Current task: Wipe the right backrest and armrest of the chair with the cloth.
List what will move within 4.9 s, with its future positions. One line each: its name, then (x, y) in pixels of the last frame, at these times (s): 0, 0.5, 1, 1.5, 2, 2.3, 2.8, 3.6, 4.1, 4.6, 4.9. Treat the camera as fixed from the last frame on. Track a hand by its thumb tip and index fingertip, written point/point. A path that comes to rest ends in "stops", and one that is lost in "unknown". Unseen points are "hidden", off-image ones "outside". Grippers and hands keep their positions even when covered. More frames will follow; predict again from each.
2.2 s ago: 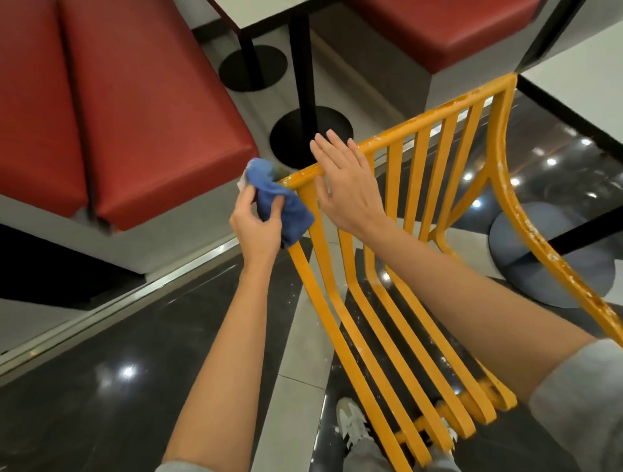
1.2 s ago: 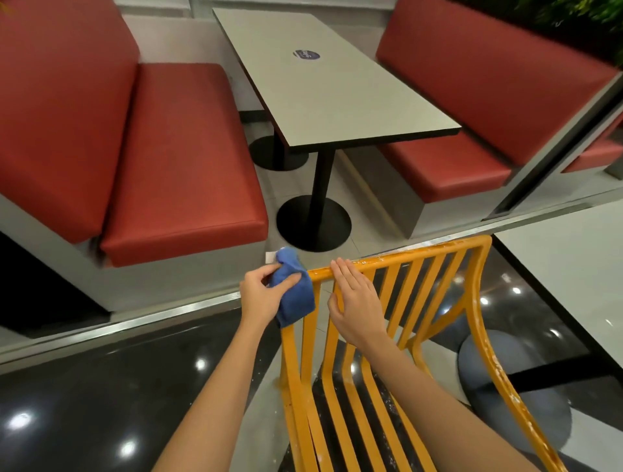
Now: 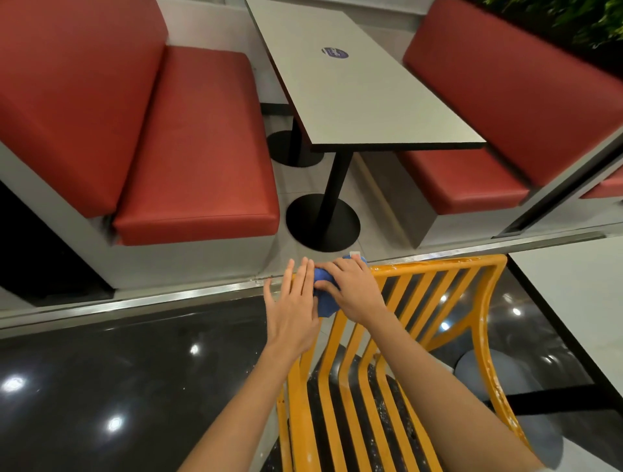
left hand: (318, 295)/(310, 266) (307, 303)/(307, 262) (303, 306)/(309, 258) (304, 305)/(309, 257) (300, 308)/(309, 259) (299, 309)/(309, 260) (299, 310)/(310, 261) (296, 284)/(299, 272) (296, 286)/(300, 273) (299, 287)/(299, 276) (295, 288)/(299, 271)
right hand: (315, 279)/(317, 267) (320, 264)/(326, 276) (325, 257)/(335, 270) (333, 271)/(336, 273) (323, 274)/(331, 270) (331, 267)/(332, 268) (332, 264)/(337, 277) (311, 278)/(309, 272) (332, 264)/(329, 267) (314, 281)/(308, 270) (319, 263)/(327, 279)

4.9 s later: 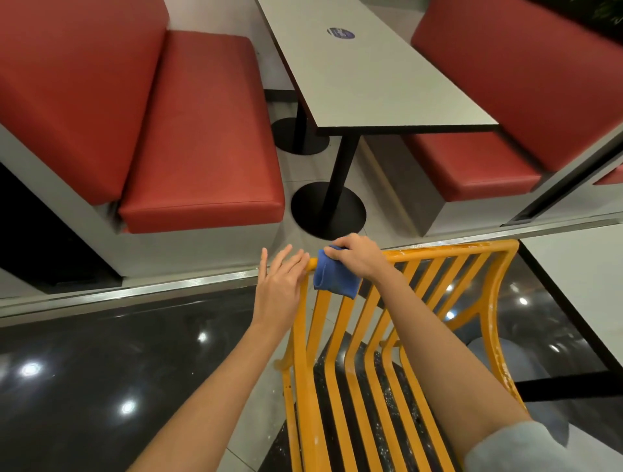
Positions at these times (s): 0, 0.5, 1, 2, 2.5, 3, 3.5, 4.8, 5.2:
blue cleaning cloth: (337, 272) (327, 272) (340, 270) (384, 271) (434, 295) (398, 269) (362, 254) (407, 260) (397, 274)
left hand: (301, 273)/(305, 255) (296, 278)/(303, 260) (294, 274)/(302, 254) (336, 253)/(333, 256) (351, 235)/(350, 248) (333, 248)/(329, 258) (332, 253)/(325, 248) (365, 252)/(364, 250) (365, 253)/(363, 254)
right hand: (325, 248)/(334, 263) (309, 252)/(315, 265) (339, 251)/(338, 251) (398, 254)/(389, 254) (442, 279)/(429, 275) (392, 270)/(400, 252) (367, 256)/(353, 250) (397, 250)/(400, 246) (386, 264)/(390, 256)

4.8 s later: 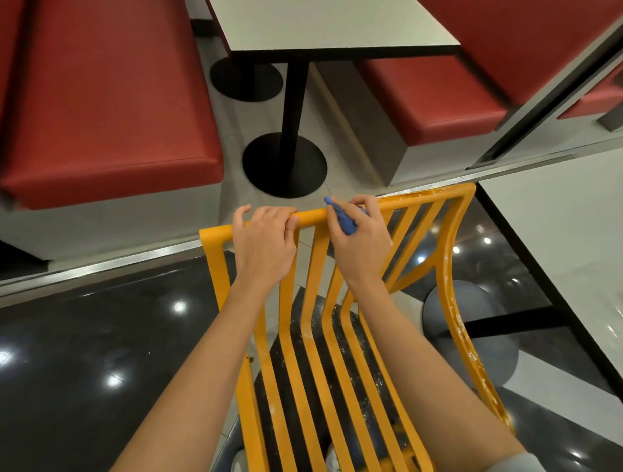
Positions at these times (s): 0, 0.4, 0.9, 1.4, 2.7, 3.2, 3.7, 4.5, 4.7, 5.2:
blue cleaning cloth: (344, 218) (332, 236) (346, 209) (325, 225) (323, 246) (354, 209) (379, 200) (364, 203) (396, 197) (363, 202)
left hand: (292, 213)/(294, 210) (291, 213)/(293, 215) (293, 214)/(293, 213) (290, 215)/(290, 209) (249, 216)/(262, 217) (250, 217)/(262, 220) (250, 219)/(264, 217) (328, 211)/(329, 200) (328, 212)/(326, 200) (324, 212)/(323, 201)
right hand: (330, 207)/(336, 202) (317, 226)/(324, 215) (332, 193)/(336, 191) (306, 213)/(307, 205) (322, 229)/(328, 223) (345, 200)/(354, 196) (378, 206)/(370, 195) (331, 193)/(338, 201) (369, 177)/(373, 191) (340, 183)/(341, 195)

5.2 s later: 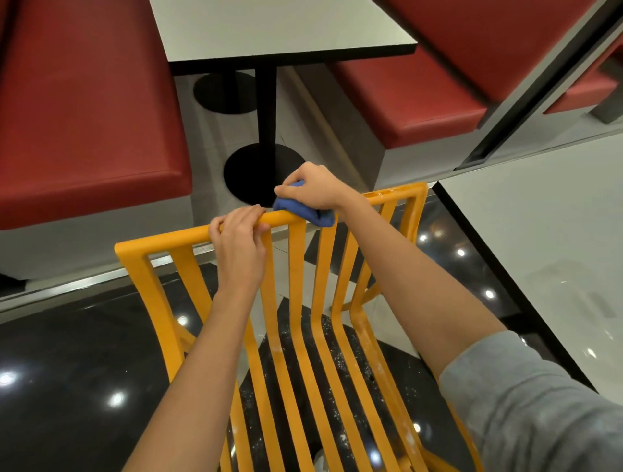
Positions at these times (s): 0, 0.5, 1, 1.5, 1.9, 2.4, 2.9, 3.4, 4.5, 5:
blue cleaning cloth: (304, 207) (314, 205) (304, 205) (348, 211) (370, 198) (366, 207) (388, 203) (377, 201) (409, 221) (408, 190)
left hand: (259, 219)/(260, 208) (259, 221)/(261, 204) (257, 223)/(261, 206) (260, 222)/(262, 203) (260, 222)/(262, 204) (322, 206)/(324, 194) (331, 205)/(328, 194) stops
right hand: (276, 188)/(280, 201) (302, 197)/(301, 191) (293, 207)/(293, 194) (344, 215)/(339, 200) (360, 192)/(374, 174) (356, 207)/(376, 189) (380, 196)/(382, 189) (368, 195)/(367, 188) (407, 211)/(418, 201) (399, 186)/(409, 175)

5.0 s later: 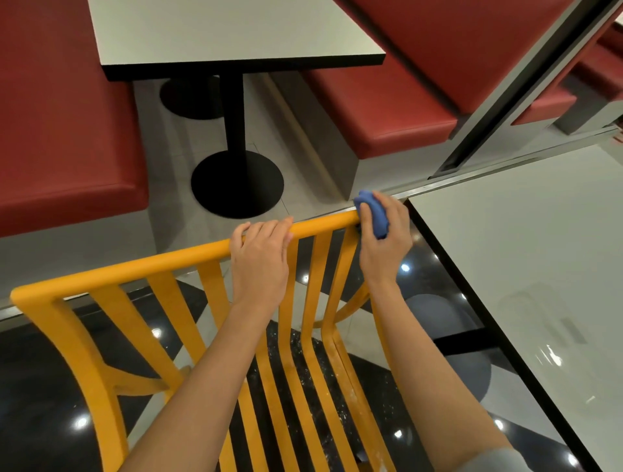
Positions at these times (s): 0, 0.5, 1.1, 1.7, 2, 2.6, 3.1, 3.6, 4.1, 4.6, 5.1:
blue cleaning cloth: (373, 213) (383, 219) (391, 211) (360, 220) (343, 224) (440, 223) (377, 206) (373, 203) (355, 224) (390, 224) (401, 263)
left hand: (286, 233)/(286, 217) (287, 231)/(287, 217) (287, 231)/(290, 219) (286, 232)/(290, 218) (284, 231)/(290, 217) (286, 231)/(289, 216) (286, 231)/(291, 216) (285, 230)/(290, 216) (286, 230)/(290, 217) (285, 231)/(290, 217) (361, 211)/(361, 203)
right hand: (363, 209)/(374, 197) (392, 200)/(396, 197) (393, 192)/(389, 189) (345, 199)/(365, 214) (330, 213)/(337, 214) (450, 218)/(467, 216) (374, 209)/(387, 190) (367, 212)/(372, 192) (353, 238)/(353, 213) (383, 233)/(391, 213) (396, 265)/(415, 250)

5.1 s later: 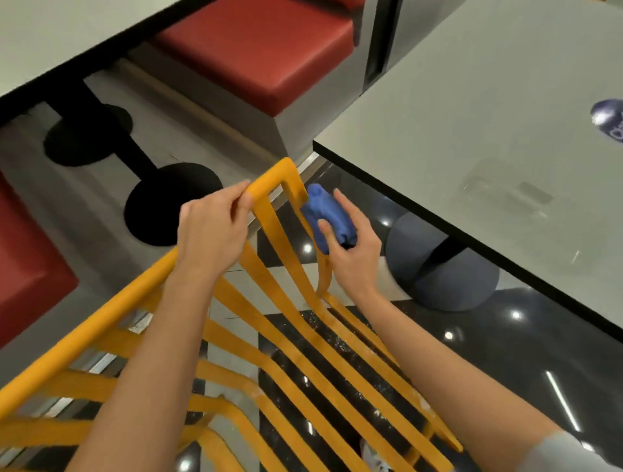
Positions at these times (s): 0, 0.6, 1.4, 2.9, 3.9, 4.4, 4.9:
blue cleaning cloth: (328, 217) (299, 193) (305, 187) (303, 182) (322, 227) (314, 215) (315, 228)
left hand: (247, 188)/(249, 177) (274, 168)/(275, 159) (271, 171)/(268, 164) (275, 168)/(273, 157) (272, 192)/(273, 152) (274, 195)/(273, 155) (269, 199)/(273, 153)
right hand: (323, 222)/(338, 195) (294, 196)/(306, 174) (302, 179)/(307, 172) (297, 165)/(295, 160) (318, 231)/(325, 211) (306, 217)/(315, 201) (309, 234)/(317, 216)

